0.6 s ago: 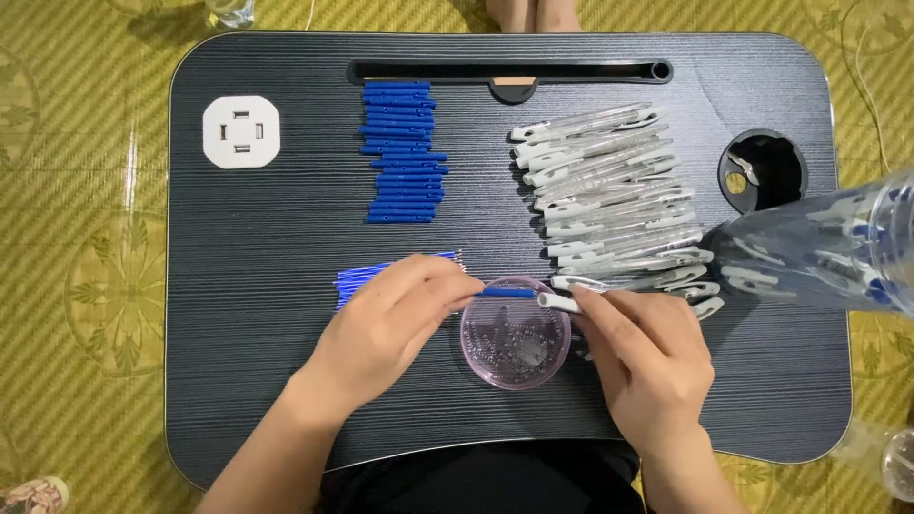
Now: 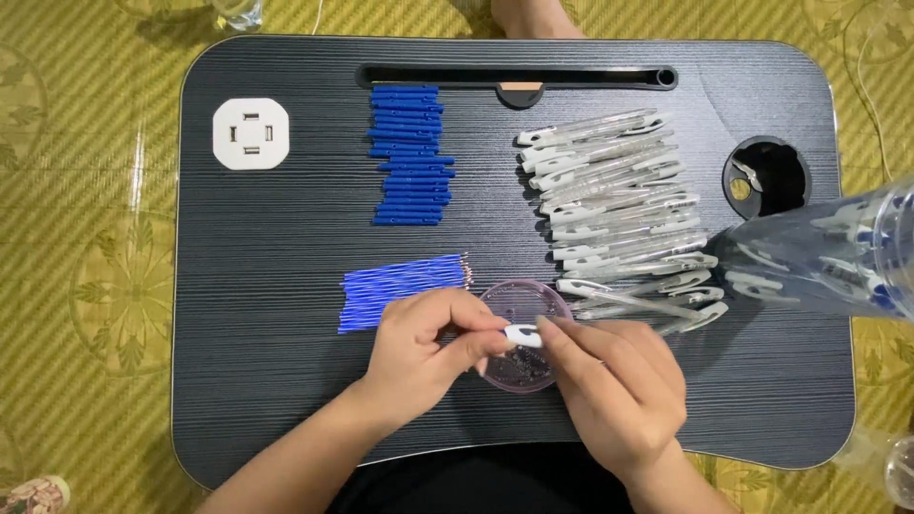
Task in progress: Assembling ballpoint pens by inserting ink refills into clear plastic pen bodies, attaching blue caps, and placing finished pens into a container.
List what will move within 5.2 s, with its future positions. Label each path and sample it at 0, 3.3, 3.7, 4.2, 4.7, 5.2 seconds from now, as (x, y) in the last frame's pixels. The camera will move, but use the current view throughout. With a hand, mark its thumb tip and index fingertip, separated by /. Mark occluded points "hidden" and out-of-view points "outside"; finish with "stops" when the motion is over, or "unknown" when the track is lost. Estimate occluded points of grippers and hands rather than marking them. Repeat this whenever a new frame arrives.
clear pen body with white clip: (677, 326) (677, 326) (690, 314) (690, 325) (665, 319) (647, 315)
left hand: (503, 339)/(503, 336) (577, 477)/(624, 441) (459, 318)/(501, 312) (468, 305)/(499, 308) (508, 344)/(507, 346) (518, 355)/(528, 336)
right hand: (544, 333)/(544, 327) (694, 367)/(686, 359) (673, 358)/(673, 355) (685, 341)/(702, 336) (670, 329)/(673, 328) (660, 327)/(665, 324)

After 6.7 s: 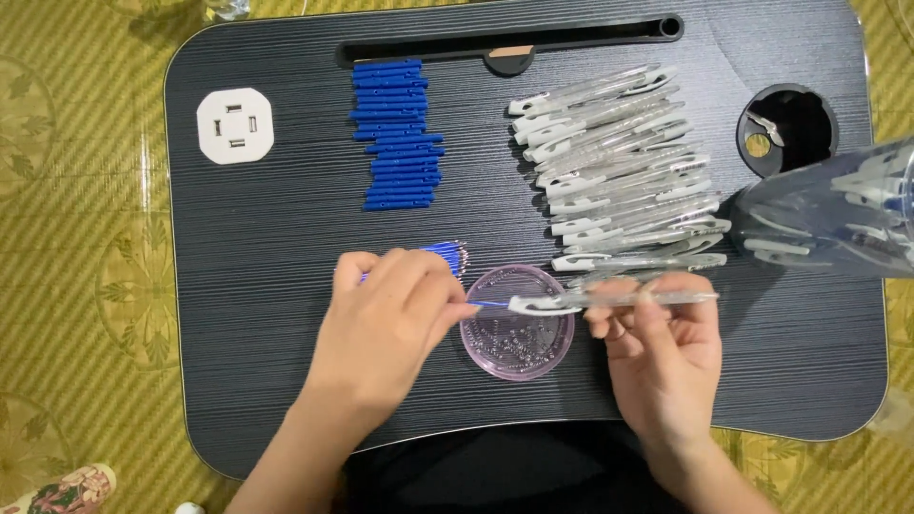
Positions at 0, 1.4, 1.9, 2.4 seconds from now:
clear pen body with white clip: (614, 301) (622, 296) (609, 312) (570, 350)
blue ink refill: (488, 304) (632, 293) (619, 311) (581, 350)
blue pen cap: (397, 206) (380, 245) (488, 322) (434, 350)
left hand: (475, 306)/(452, 303) (353, 243)/(377, 258) (444, 332)/(462, 323) (426, 356)/(418, 342)
right hand: (640, 303)/(646, 294) (660, 291)/(662, 281) (655, 310)/(653, 301) (608, 359)/(613, 346)

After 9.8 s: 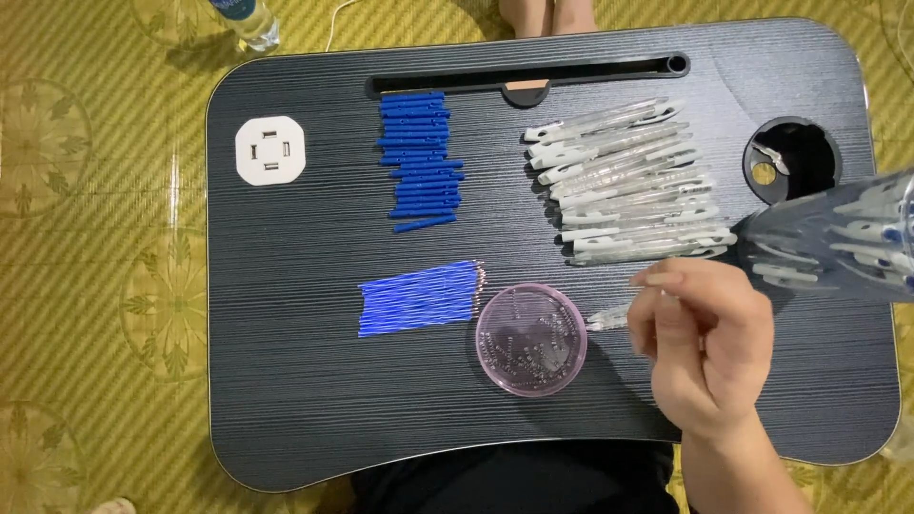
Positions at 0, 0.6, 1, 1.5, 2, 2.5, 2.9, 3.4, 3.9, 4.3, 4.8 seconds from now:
clear pen body with white clip: (668, 288) (692, 299) (695, 341) (660, 341) (626, 339) (641, 329) (642, 337) (619, 336) (600, 360) (682, 371) (591, 319)
blue ink refill: hidden hidden hidden hidden (432, 277) (470, 307) (515, 330) (527, 342) (554, 365) hidden hidden
blue pen cap: (424, 223) (424, 223) (424, 223) (424, 223) (424, 223) (424, 223) (424, 223) (424, 223) (424, 223) (421, 230) (496, 305)
right hand: (671, 293)/(659, 279) (694, 302)/(713, 294) (697, 344)/(687, 330) (653, 346)/(649, 328) (613, 345)/(600, 323) (579, 323)/(572, 300) (551, 340)/(554, 320) (585, 343)/(587, 321) (566, 365)/(566, 348) (673, 376)/(653, 338) (587, 327)/(576, 300)

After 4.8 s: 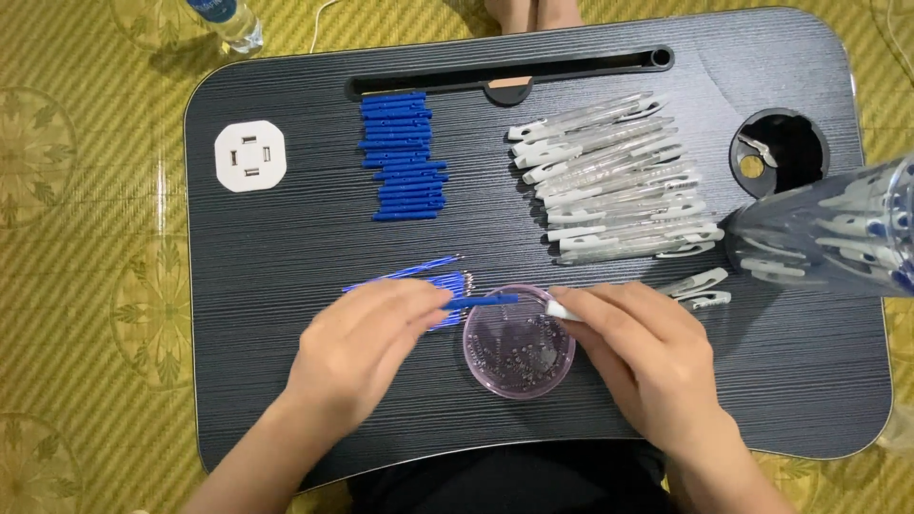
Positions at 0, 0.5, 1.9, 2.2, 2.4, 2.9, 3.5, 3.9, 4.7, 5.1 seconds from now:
clear pen body with white clip: (574, 313) (557, 352) hidden hidden hidden hidden hidden hidden hidden hidden
blue pen cap: (480, 301) (509, 352) hidden hidden hidden hidden hidden hidden hidden hidden
clear pen body with white clip: (678, 306) (678, 306) (678, 306) (678, 306) (646, 309) (748, 354) (655, 345) (600, 340) (631, 315) (591, 335)
blue ink refill: (404, 273) (404, 273) (404, 273) (404, 273) (404, 273) (404, 273) (404, 273) (404, 273) (430, 297) (493, 344)
left hand: (436, 315)/(444, 296) (472, 360)/(486, 352) (417, 359)/(428, 329) (445, 340)/(451, 324) (480, 344)/(483, 338) (475, 311)/(502, 312) (546, 369)/(546, 369) (503, 349)/(494, 334) (426, 301)/(410, 298) (494, 355)/(477, 338)
right hand: (571, 320)/(559, 294) (553, 359)/(534, 330) (910, 253)/(895, 210) (775, 307)/(769, 316) (665, 331)/(660, 316) (749, 345)/(751, 352) (674, 347)/(669, 351) (636, 326)/(620, 337) (644, 312)/(633, 314) (593, 338)/(586, 330)

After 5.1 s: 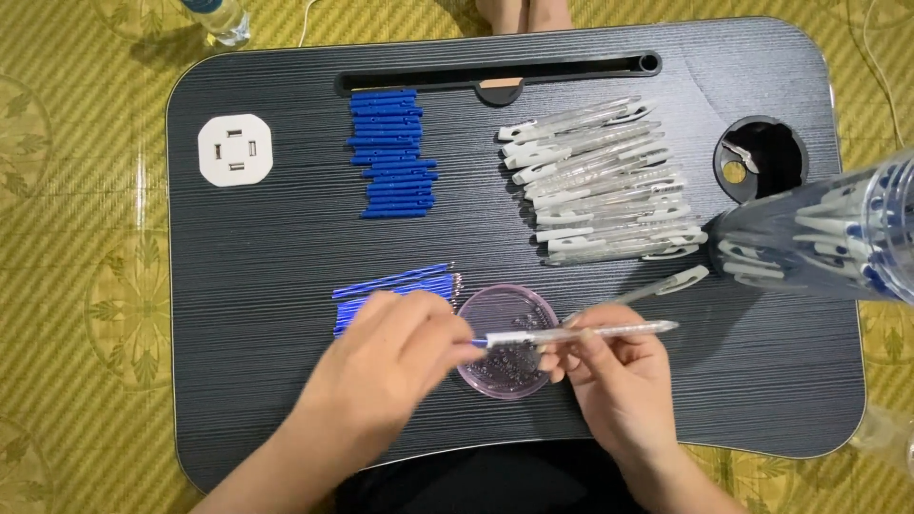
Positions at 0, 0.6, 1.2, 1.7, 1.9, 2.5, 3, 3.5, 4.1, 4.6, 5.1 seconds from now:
clear pen body with white clip: (580, 334) (620, 319) (610, 308) (606, 347) (557, 406) (594, 402) hidden hidden hidden hidden hidden
blue ink refill: (481, 343) (556, 324) (620, 308) (613, 347) (563, 409) (605, 405) hidden hidden hidden hidden hidden
blue pen cap: (394, 214) (393, 214) (464, 302) (485, 345) (456, 341) (479, 377) hidden hidden hidden hidden hidden
clear pen body with white clip: (637, 294) (637, 294) (637, 294) (637, 294) (637, 294) (637, 294) (637, 294) (637, 294) (653, 310) (656, 323) (612, 326)
left hand: (482, 354)/(465, 337) (383, 239)/(358, 209) (427, 313)/(426, 296) (458, 350)/(458, 342) (448, 319)/(453, 338) (489, 379)/(473, 385) (476, 403)/(499, 355) (457, 386)/(482, 350) (497, 321)/(501, 316) (501, 337)/(500, 341) (513, 358)/(512, 348)
right hand: (580, 338)/(573, 330) (646, 305)/(626, 317) (628, 305)/(616, 305) (602, 356)/(601, 346) (558, 417)/(558, 405) (580, 415)/(578, 396) unknown

